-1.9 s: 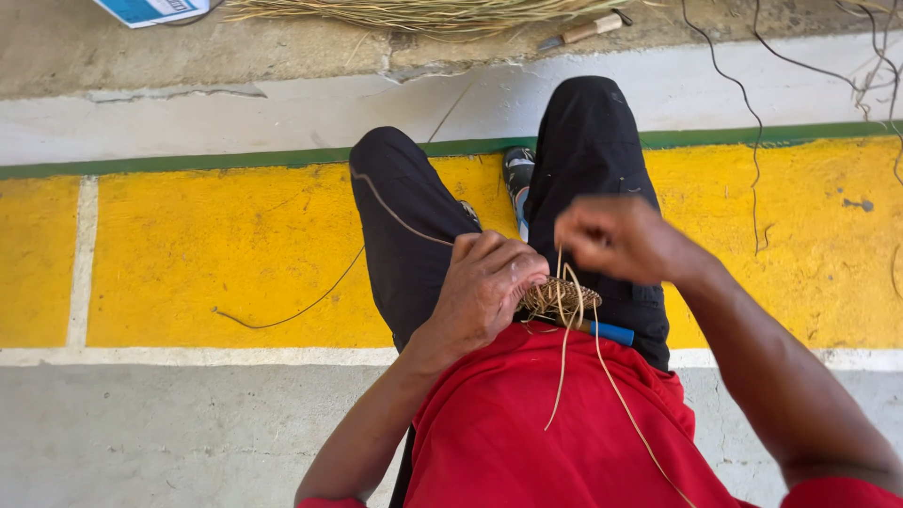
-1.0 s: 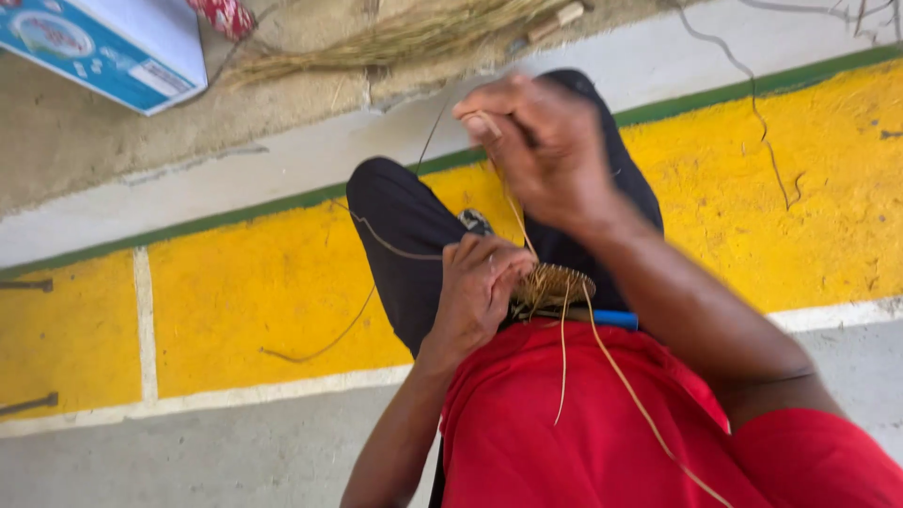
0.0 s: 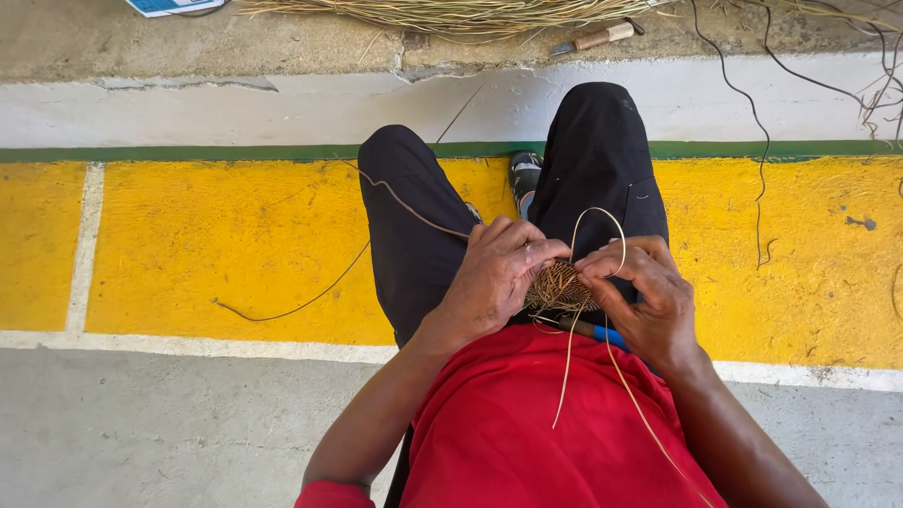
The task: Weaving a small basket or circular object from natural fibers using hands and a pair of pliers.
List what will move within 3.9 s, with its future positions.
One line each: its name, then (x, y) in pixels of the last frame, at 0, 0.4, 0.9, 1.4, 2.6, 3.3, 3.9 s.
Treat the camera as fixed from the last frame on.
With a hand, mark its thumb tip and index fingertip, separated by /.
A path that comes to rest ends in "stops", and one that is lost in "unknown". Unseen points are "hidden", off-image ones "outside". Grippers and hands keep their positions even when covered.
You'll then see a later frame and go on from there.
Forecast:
round woven fiber disc with loose strands: (552, 286) (551, 288) (549, 295) (543, 294) (540, 301) (546, 308) (551, 301)
left hand: (538, 268)/(568, 254) (544, 275)/(571, 254) (549, 277)/(554, 265) (544, 274)/(547, 268) (536, 287)/(539, 277) (540, 299)/(548, 288) (534, 292)/(543, 281)
right hand: (582, 279)/(589, 272) (570, 282)/(579, 277) (568, 284)/(576, 280) (561, 288)/(568, 280) (558, 304)/(561, 291) (567, 296)/(565, 288) (562, 287)/(560, 278)

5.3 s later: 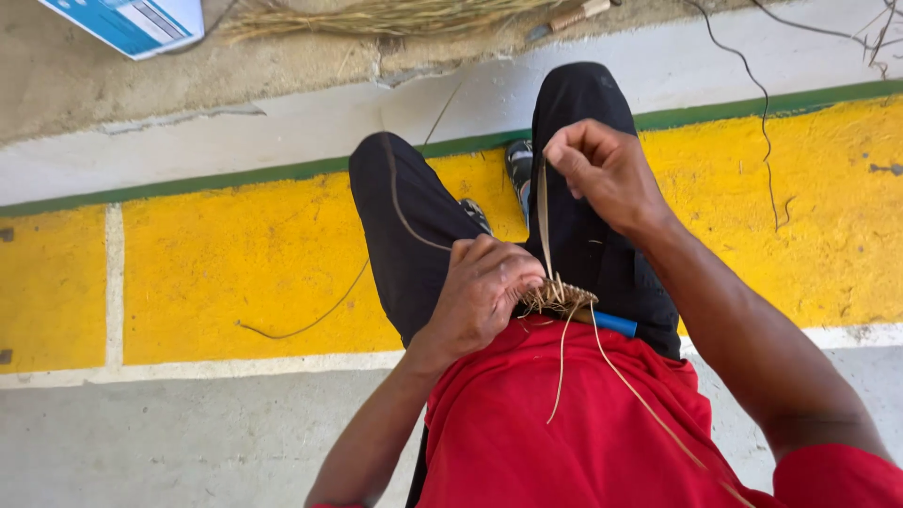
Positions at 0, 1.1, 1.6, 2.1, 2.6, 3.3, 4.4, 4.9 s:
round woven fiber disc with loose strands: (550, 295) (560, 271) (549, 249) (527, 287) (520, 296) (525, 298) (527, 301) (534, 295)
left hand: (538, 287)/(539, 277) (540, 248)/(540, 241) (545, 221)/(539, 218) (511, 301)/(504, 285) (519, 320)/(504, 310) (486, 298)/(484, 286) (524, 296)/(480, 290) (528, 305)/(516, 287)
right hand: (554, 150)/(550, 157) (489, 145)/(480, 146) (571, 242)/(567, 224) (561, 309)/(563, 285) (557, 323)/(566, 300) (571, 302)/(559, 288) (574, 305)/(554, 292) (561, 305)/(564, 269)

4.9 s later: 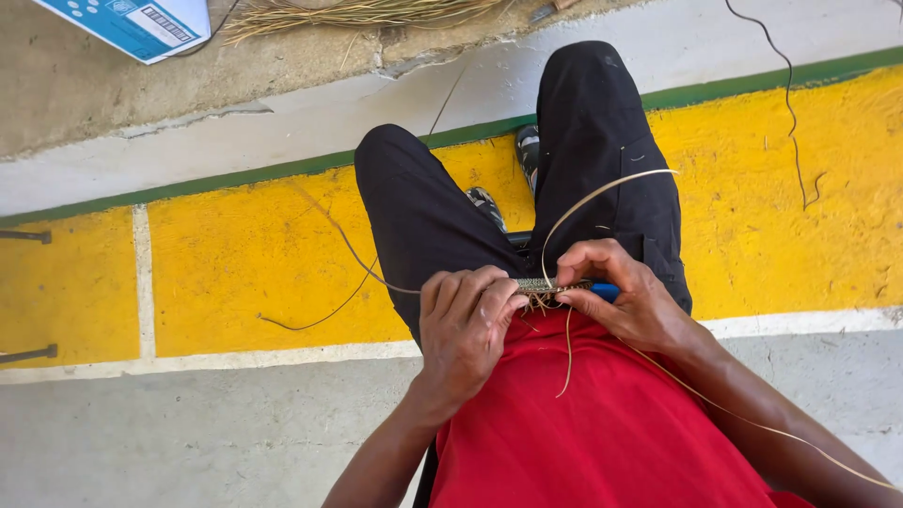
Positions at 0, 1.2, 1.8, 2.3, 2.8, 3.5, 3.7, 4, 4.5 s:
round woven fiber disc with loose strands: (535, 288) (544, 267) (539, 266) (538, 266) (540, 267) (527, 258) (530, 257) (534, 258) (542, 260)
blue-handled awl: (600, 291) (600, 291) (600, 291) (600, 291) (600, 291) (698, 250) (583, 288) (584, 293) (582, 299)
left hand: (527, 299)/(513, 282) (536, 256)/(535, 242) (535, 240)/(530, 232) (538, 241)/(534, 236) (538, 247)/(529, 238) (529, 248)/(503, 234) (533, 253)/(512, 233) (536, 257)/(521, 243) (544, 266)/(531, 255)
right hand: (565, 298)/(567, 261) (563, 234)/(570, 252) (582, 251)/(584, 231) (564, 256)/(565, 251) (596, 235)/(604, 231) (666, 253)/(658, 212) (572, 291)/(563, 261) (562, 295)/(556, 260) (566, 301)/(557, 263)

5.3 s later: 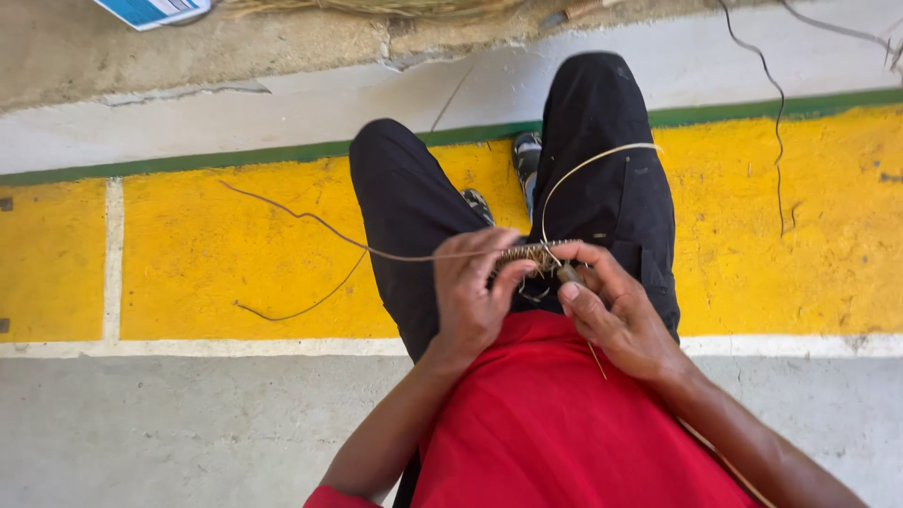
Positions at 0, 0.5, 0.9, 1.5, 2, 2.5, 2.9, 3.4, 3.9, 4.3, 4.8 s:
blue-handled awl: (576, 284) (593, 290) (590, 287) (594, 295) (585, 288) (579, 285) (586, 297) (579, 293) (588, 287) (591, 295) (594, 292)
left hand: (533, 264)/(513, 232) (545, 258)/(539, 241) (543, 255)/(537, 245) (549, 263)/(541, 247) (547, 259)/(539, 246) (547, 265)/(539, 251) (547, 266)/(536, 249) (539, 262)/(530, 251) (547, 260)/(542, 251) (546, 265)/(543, 257) (551, 262)/(545, 249)

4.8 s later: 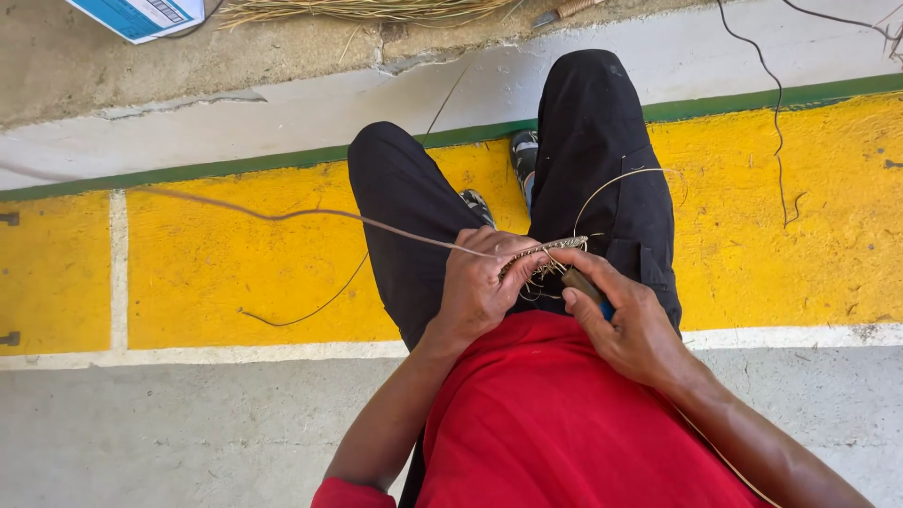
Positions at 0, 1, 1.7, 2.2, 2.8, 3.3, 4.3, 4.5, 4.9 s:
left hand: (544, 260)/(539, 247) (535, 259)/(533, 244) (529, 260)/(531, 239) (528, 271)/(531, 254) (536, 253)/(531, 236) (538, 255)/(533, 232) (536, 272)/(535, 246) (532, 267)/(534, 240) (537, 273)/(540, 246)

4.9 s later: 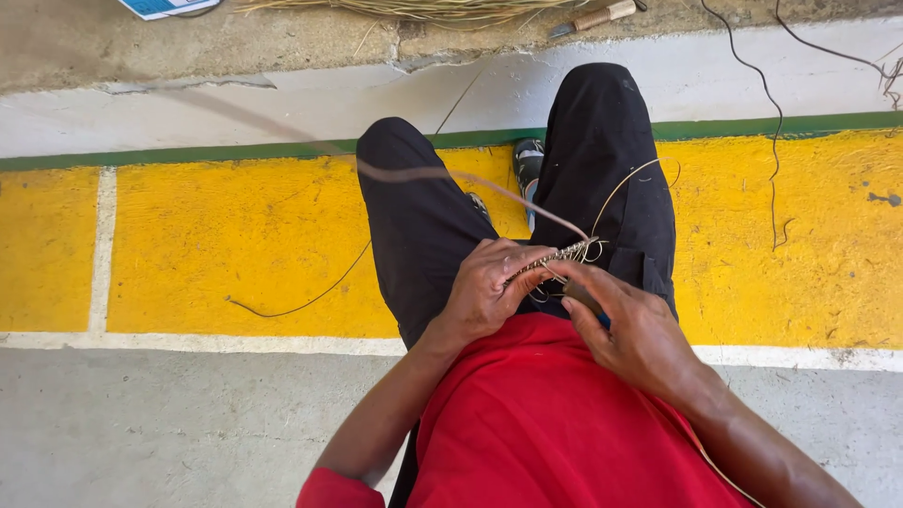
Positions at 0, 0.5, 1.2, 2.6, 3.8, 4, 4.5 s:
round woven fiber disc with loose strands: (550, 260) (553, 256) (548, 251) (518, 222) (525, 295) (521, 294) (544, 280)
blue-handled awl: (586, 299) (581, 290) (578, 298) (637, 317) stops
left hand: (546, 275)/(551, 249) (546, 275)/(553, 245) (543, 269)/(550, 237) (472, 206)/(483, 197) (525, 325)/(522, 308) (525, 319)/(522, 304) (533, 266)/(535, 258)
right hand: (566, 304)/(556, 258) (567, 297)/(557, 261) (563, 304)/(550, 256) (608, 289)/(613, 274) (566, 329)/(559, 302) (559, 324)/(552, 301) (556, 243)/(554, 241)

